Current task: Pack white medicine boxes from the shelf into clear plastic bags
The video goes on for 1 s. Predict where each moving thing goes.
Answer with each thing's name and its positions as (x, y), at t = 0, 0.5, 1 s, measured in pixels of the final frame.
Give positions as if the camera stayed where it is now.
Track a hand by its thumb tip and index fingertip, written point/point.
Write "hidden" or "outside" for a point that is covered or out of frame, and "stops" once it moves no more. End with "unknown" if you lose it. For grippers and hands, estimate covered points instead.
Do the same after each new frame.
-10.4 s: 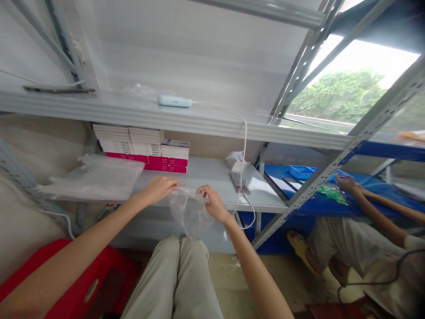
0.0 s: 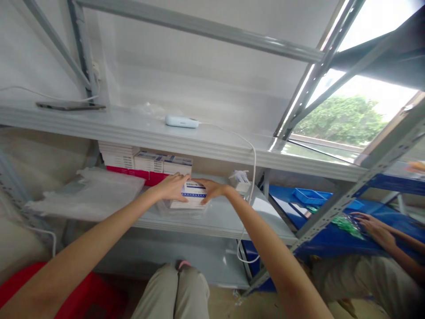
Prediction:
stack of white medicine boxes: (190, 195) (187, 203) (186, 203)
left hand: (186, 203)/(190, 182) (173, 210)/(182, 187) (165, 204)/(165, 202)
right hand: (203, 206)/(189, 180) (202, 217)/(198, 188) (205, 204)/(207, 201)

